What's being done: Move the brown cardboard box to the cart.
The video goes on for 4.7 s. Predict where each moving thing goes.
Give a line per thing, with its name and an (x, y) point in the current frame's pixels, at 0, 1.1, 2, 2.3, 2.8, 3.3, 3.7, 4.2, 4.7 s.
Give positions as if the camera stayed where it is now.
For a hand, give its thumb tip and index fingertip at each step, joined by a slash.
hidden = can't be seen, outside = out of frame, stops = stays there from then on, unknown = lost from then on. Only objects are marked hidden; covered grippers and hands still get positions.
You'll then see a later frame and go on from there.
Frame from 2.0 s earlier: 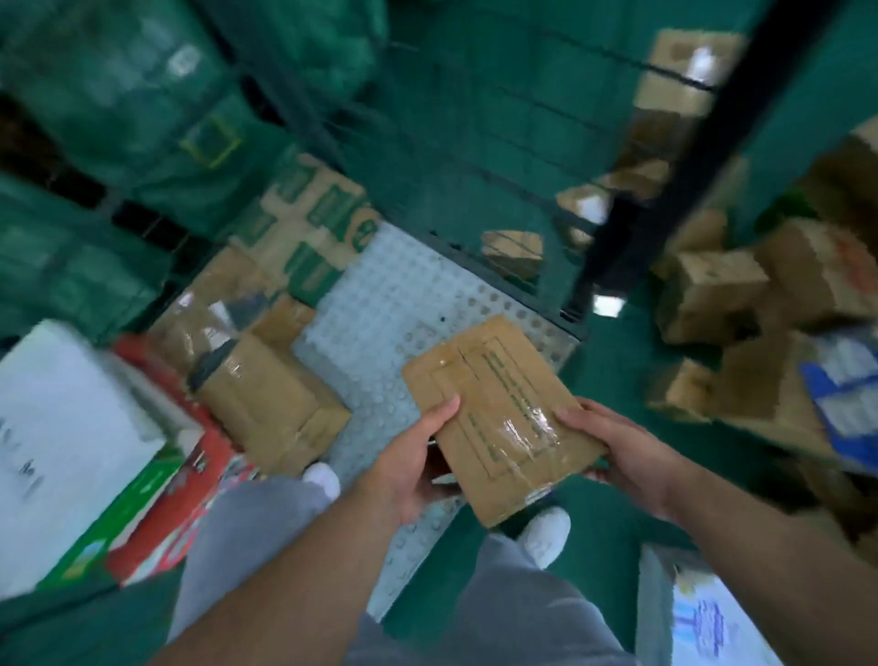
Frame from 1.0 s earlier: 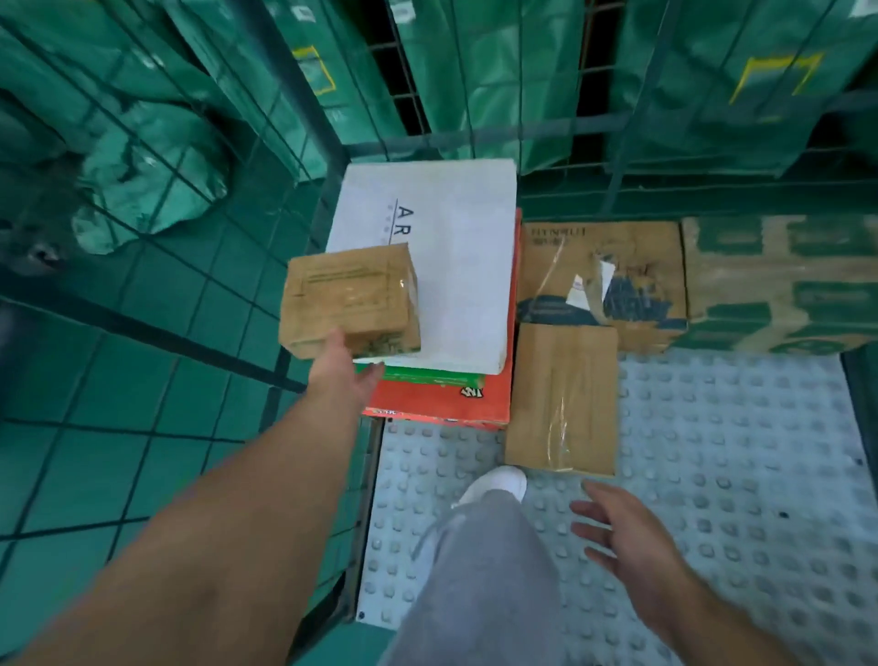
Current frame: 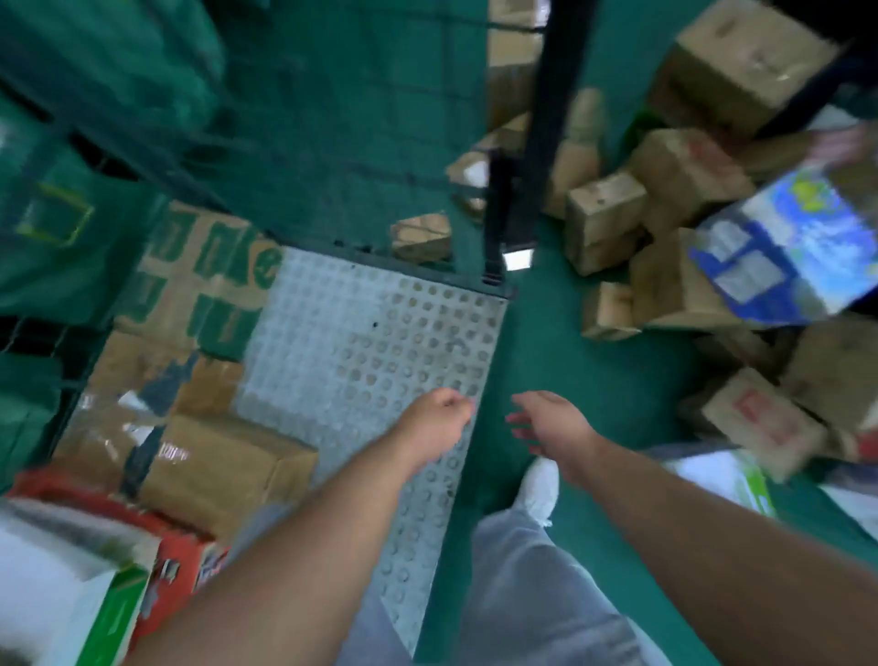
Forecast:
taped brown box with green pattern: (679, 282) (679, 282) (679, 282) (698, 302) (739, 246) (708, 276) (548, 464) (363, 414) (291, 377)
blue mango box: (789, 250) (789, 250) (789, 250) (789, 250) (745, 297) (626, 313) stops
left hand: (473, 399)/(470, 417) (717, 231)/(694, 250) (687, 222)/(683, 216) (697, 250)/(690, 243) (797, 162)/(767, 177) (779, 255)/(728, 247) (599, 456)/(541, 422) (446, 402)/(388, 388) (309, 417)/(286, 415)
right hand: (516, 397)/(512, 403) outside/(860, 411) (745, 307)/(743, 299) (721, 298)/(720, 296) (812, 263)/(798, 276) (770, 322)/(752, 338) (630, 467)/(629, 497) (468, 368)/(462, 416) (370, 338)/(384, 351)

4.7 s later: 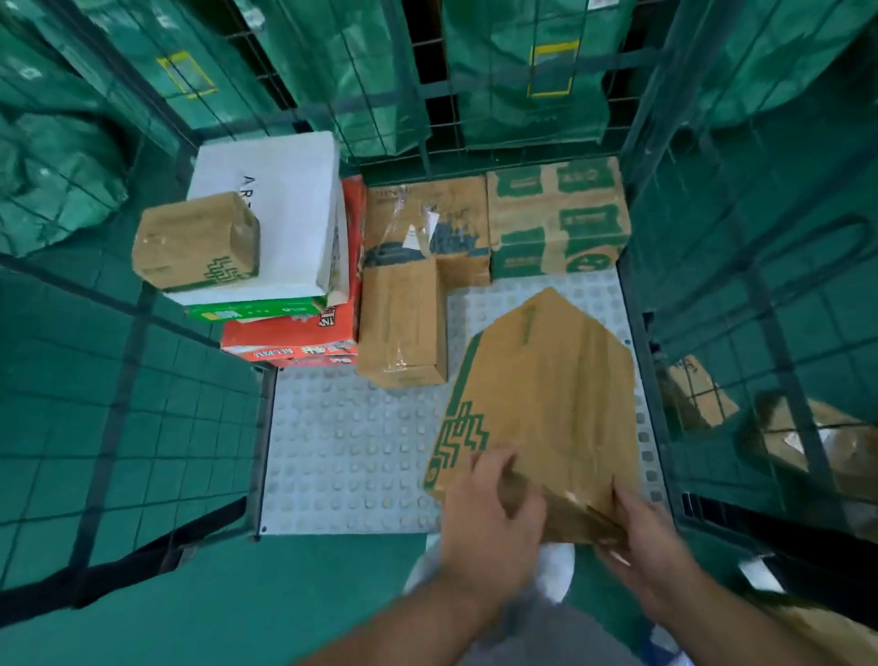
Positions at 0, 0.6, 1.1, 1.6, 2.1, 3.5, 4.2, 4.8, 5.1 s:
taped brown box with green pattern: (542, 412) (489, 327) (484, 311) stops
left hand: (538, 486)/(525, 452) (445, 365)/(435, 367) (439, 363)/(449, 362) (444, 401)/(450, 405) (473, 449)/(475, 457) outside outside outside outside
right hand: (614, 476)/(601, 486) (521, 357)/(526, 350) (509, 361)/(522, 338) (476, 448)/(469, 449) (595, 550)/(589, 547) outside outside outside outside

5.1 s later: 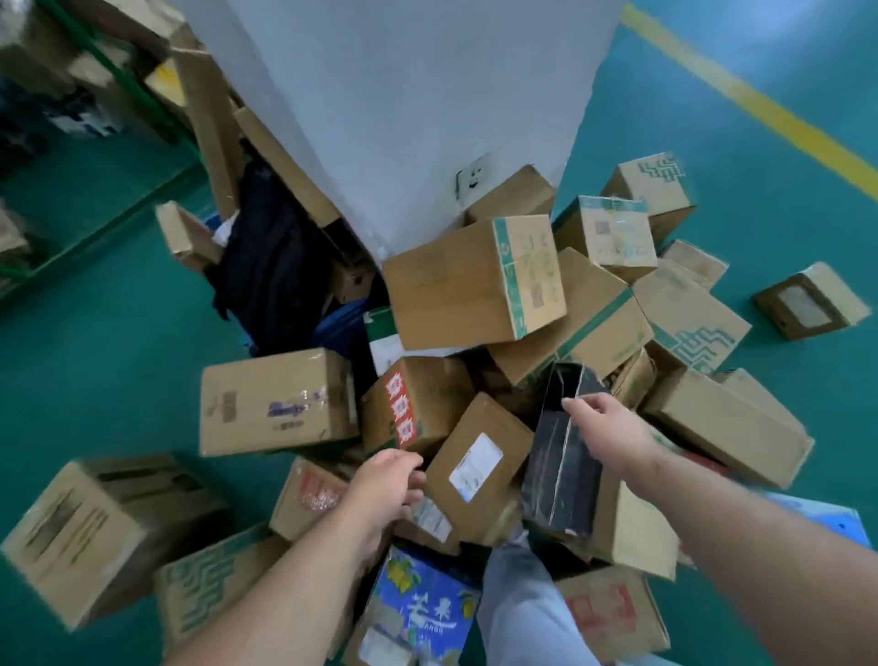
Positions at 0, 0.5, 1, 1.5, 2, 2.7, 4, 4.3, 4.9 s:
brown box with green stripe and QR code: (473, 282) (479, 275) (438, 331) (377, 564) outside outside outside outside outside
left hand: (416, 454)/(424, 461) (535, 290)/(463, 293) (435, 418)/(432, 400) (315, 665)/(342, 643) outside outside outside outside outside
right hand: (566, 392)/(570, 402) (559, 311)/(567, 300) (512, 362)/(495, 338) (421, 612)/(400, 531) outside outside outside outside outside

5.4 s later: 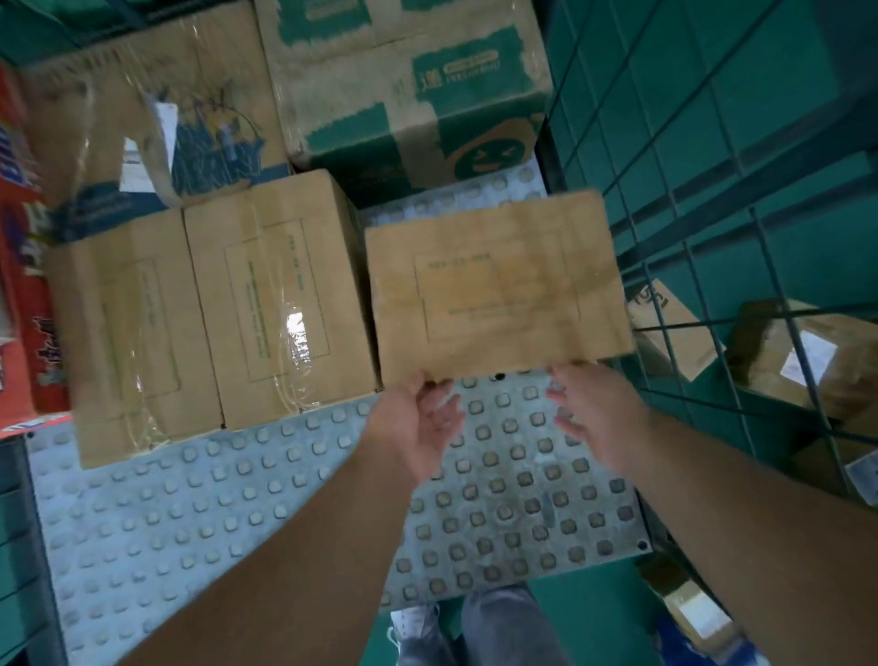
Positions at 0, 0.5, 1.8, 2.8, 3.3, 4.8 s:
brown box with green stripe and QR code: (497, 288) (490, 206) stops
left hand: (427, 377)/(445, 379) (420, 368)/(425, 368) unknown
right hand: (553, 358)/(550, 364) (546, 352)/(558, 316) unknown

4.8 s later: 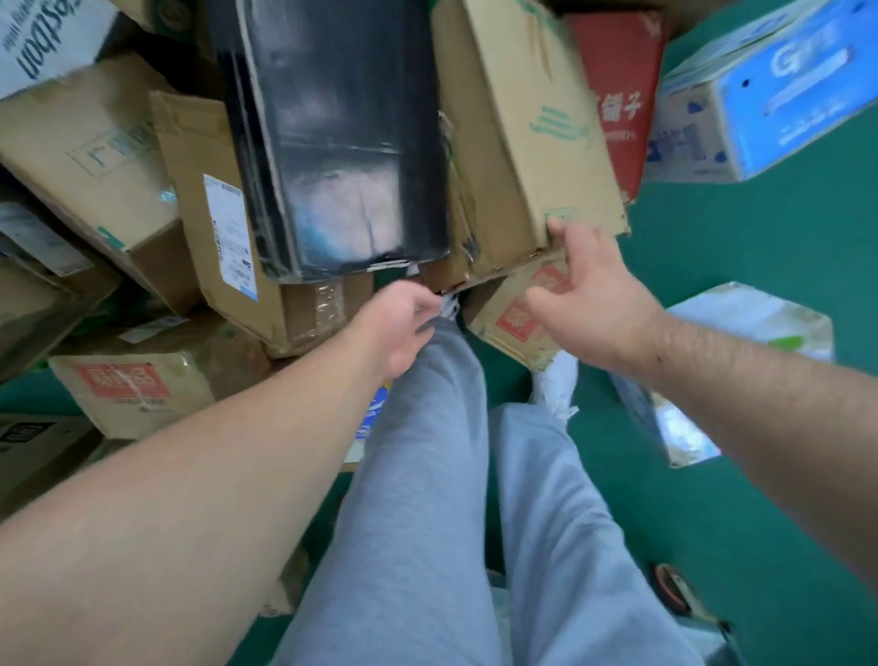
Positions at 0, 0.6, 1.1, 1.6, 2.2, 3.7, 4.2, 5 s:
worn square brown box with green logo: (528, 137) (817, 497) outside outside outside outside outside outside
left hand: (442, 313)/(439, 298) outside outside outside outside outside outside outside
right hand: (535, 288)/(547, 223) outside unknown

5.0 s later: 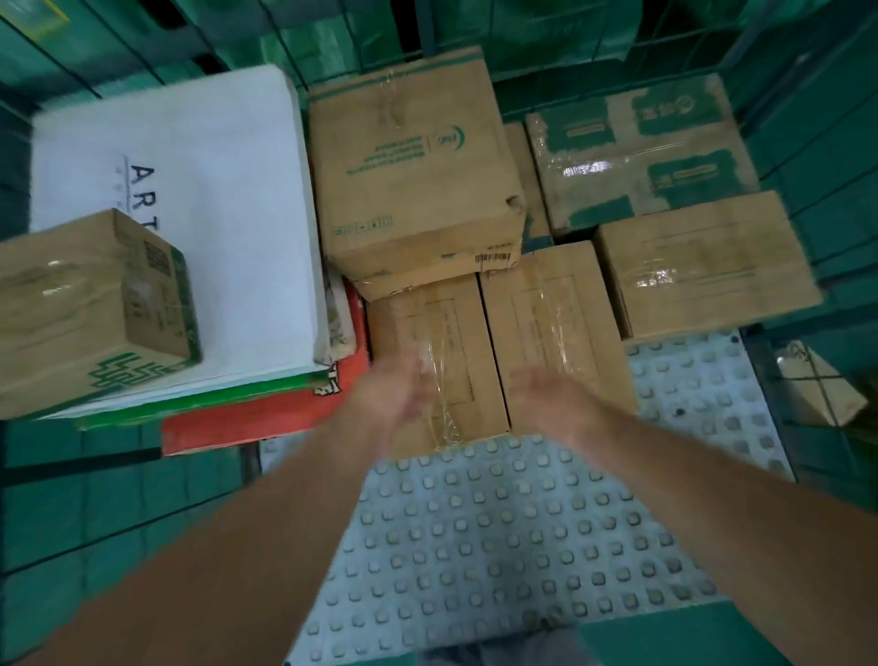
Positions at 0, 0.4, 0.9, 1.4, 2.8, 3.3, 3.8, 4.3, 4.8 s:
left hand: (417, 338)/(426, 367) outside outside unknown
right hand: (524, 393)/(522, 393) outside unknown

